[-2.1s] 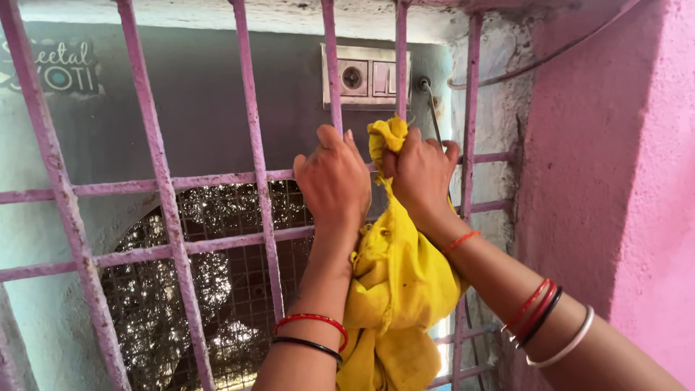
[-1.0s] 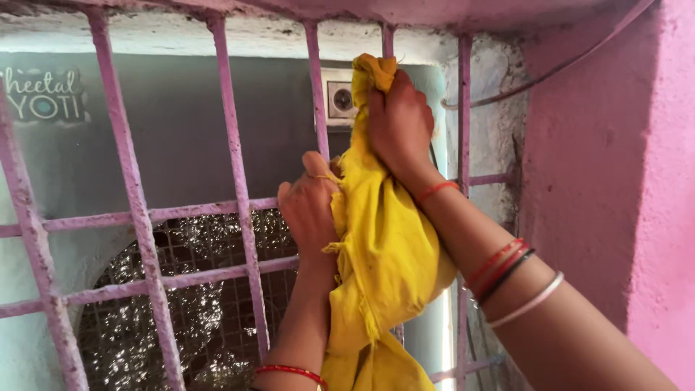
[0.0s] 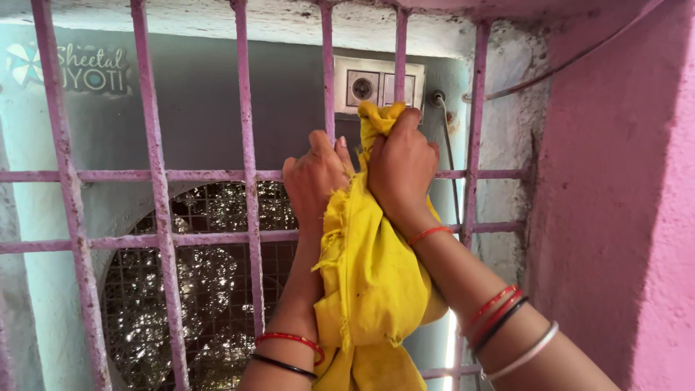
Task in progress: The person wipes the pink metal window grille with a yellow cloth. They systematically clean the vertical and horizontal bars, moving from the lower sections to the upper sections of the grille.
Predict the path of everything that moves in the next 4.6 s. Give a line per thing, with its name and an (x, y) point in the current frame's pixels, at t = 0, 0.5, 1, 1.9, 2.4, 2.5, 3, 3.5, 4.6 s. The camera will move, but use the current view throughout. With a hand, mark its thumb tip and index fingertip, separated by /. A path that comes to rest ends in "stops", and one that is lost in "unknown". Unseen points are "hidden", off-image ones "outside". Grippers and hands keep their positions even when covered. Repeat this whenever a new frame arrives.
yellow cloth: (375, 272) (384, 247) (383, 240) (399, 262) (401, 228) (400, 231) (386, 273) (390, 252) (377, 312)
left hand: (342, 137)/(330, 152) (344, 139)/(331, 153) (339, 149)/(325, 162) (346, 154)/(334, 164) (346, 143)/(330, 153) (345, 146)/(331, 156) (342, 149)/(331, 156) (337, 144)/(328, 153) (339, 165)/(329, 163)
right hand: (385, 135)/(406, 123) (386, 114)/(409, 100) (382, 103)/(394, 104) (393, 123)/(406, 121) (394, 61)/(409, 53) (393, 72)/(409, 66) (383, 135)/(406, 125) (389, 103)/(403, 99) (386, 184)/(399, 166)

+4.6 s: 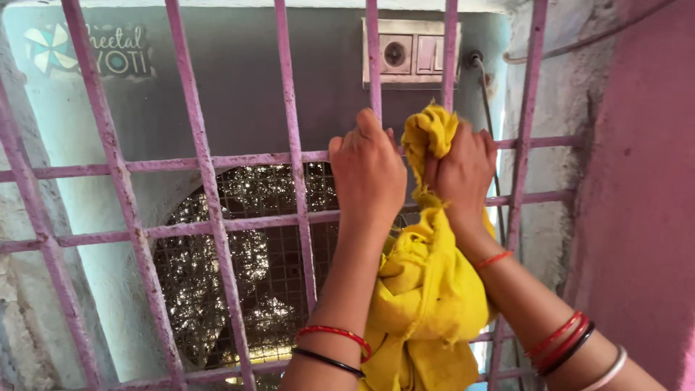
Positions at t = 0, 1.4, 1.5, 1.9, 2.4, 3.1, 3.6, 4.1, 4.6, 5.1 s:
yellow cloth: (429, 282) (424, 262) (421, 262) (408, 210) (427, 252) (391, 204) (394, 223) (395, 207) (398, 250) (402, 233)
left hand: (389, 132)/(378, 131) (373, 139)/(389, 86) (368, 141)/(383, 88) (355, 44)/(360, 26) (416, 98)/(364, 58) outside/(361, 9) (387, 60)/(366, 82) outside/(367, 16) (382, 119)/(359, 130) (391, 168)/(323, 129)
right hand: (434, 150)/(450, 130) (413, 145)/(389, 109) (408, 146)/(387, 111) (393, 53)/(373, 20) (409, 107)/(406, 94) (421, 144)/(407, 86) (399, 136)/(397, 90) (395, 111)/(385, 87) (418, 128)/(411, 108) (363, 73)/(358, 50)

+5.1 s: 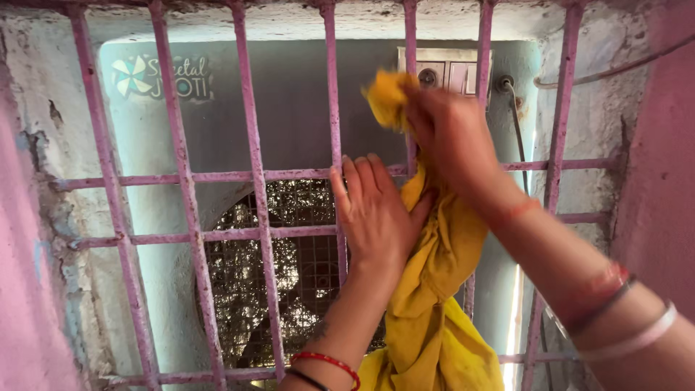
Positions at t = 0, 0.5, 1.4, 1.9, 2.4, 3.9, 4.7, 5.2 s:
yellow cloth: (440, 255) (439, 281) (450, 229) (446, 275) (436, 293) (434, 280) stops
left hand: (430, 193)/(368, 155) (426, 201)/(373, 157) (436, 199)/(352, 142) (438, 208)/(366, 138) (390, 181)/(369, 141) (410, 211)/(374, 174) (403, 211)/(377, 173) (409, 210)/(377, 178)
right hand: (409, 107)/(405, 87) (415, 165)/(406, 146) (409, 74)/(411, 63) (440, 147)/(461, 146) (397, 151)/(416, 115) (405, 159)/(395, 138) (414, 167)/(397, 141) (416, 162)/(393, 140)

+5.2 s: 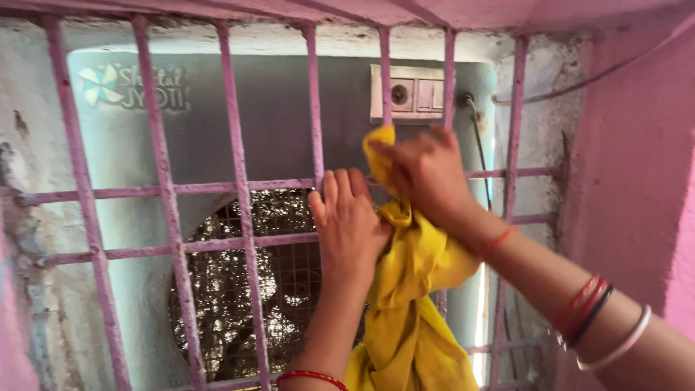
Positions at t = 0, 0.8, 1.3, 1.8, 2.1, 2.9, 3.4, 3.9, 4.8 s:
yellow cloth: (413, 272) (416, 283) (403, 210) (414, 280) (412, 229) (420, 300) (420, 292) (415, 284) (417, 278)
left hand: (388, 213)/(359, 184) (388, 206)/(360, 179) (363, 195)/(358, 172) (386, 207)/(363, 178) (369, 197)/(368, 180) (403, 215)/(369, 187) (376, 198)/(369, 177) (390, 200)/(362, 177) (389, 221)/(356, 170)
right hand: (394, 170)/(373, 150) (395, 181)/(377, 163) (382, 60)/(369, 33) (395, 178)/(381, 161) (390, 83)/(378, 65) (412, 198)/(392, 171) (398, 208)/(397, 173) (398, 229)/(399, 167) (387, 178)/(384, 155)

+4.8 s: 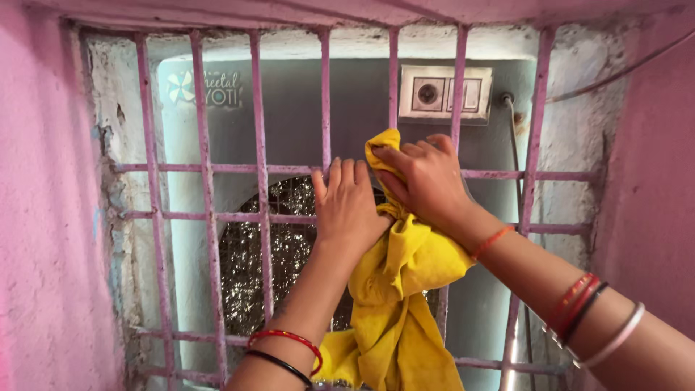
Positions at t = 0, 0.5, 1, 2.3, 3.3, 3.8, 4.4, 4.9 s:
yellow cloth: (402, 272) (400, 232) (398, 240) (392, 244) (401, 205) (400, 246) (405, 216) (381, 285)
left hand: (386, 216)/(359, 165) (346, 184)/(348, 129) (361, 178)/(359, 173) (335, 165)/(339, 117) (339, 160)/(334, 116) (334, 171)/(333, 122) (342, 173)/(336, 124) (371, 188)/(368, 143)
right hand: (378, 173)/(377, 151) (383, 108)/(383, 94) (379, 152)/(380, 138) (383, 171)/(378, 153) (391, 106)/(387, 87) (384, 173)/(380, 157) (393, 108)/(394, 105) (400, 219)/(393, 195)

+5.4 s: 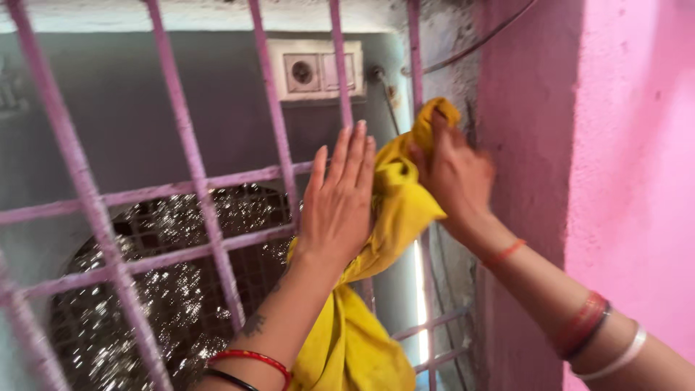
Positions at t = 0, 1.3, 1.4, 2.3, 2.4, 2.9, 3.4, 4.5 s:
yellow cloth: (380, 244) (384, 176) (382, 178) (384, 182) (384, 190) (384, 189) (379, 192) (373, 209)
left hand: (363, 184)/(367, 132) (372, 136)/(353, 71) (371, 133)/(348, 72) (373, 138)/(340, 69) (373, 139)/(328, 69) (372, 130)/(331, 82) (371, 127)/(340, 120) (366, 131)/(338, 121)
right hand: (415, 145)/(436, 115) (388, 52)/(395, 27) (383, 59)/(396, 39) (407, 41)/(428, 40) (408, 67)/(430, 66) (404, 68)/(435, 57) (410, 111)/(432, 101) (412, 116)/(429, 116)

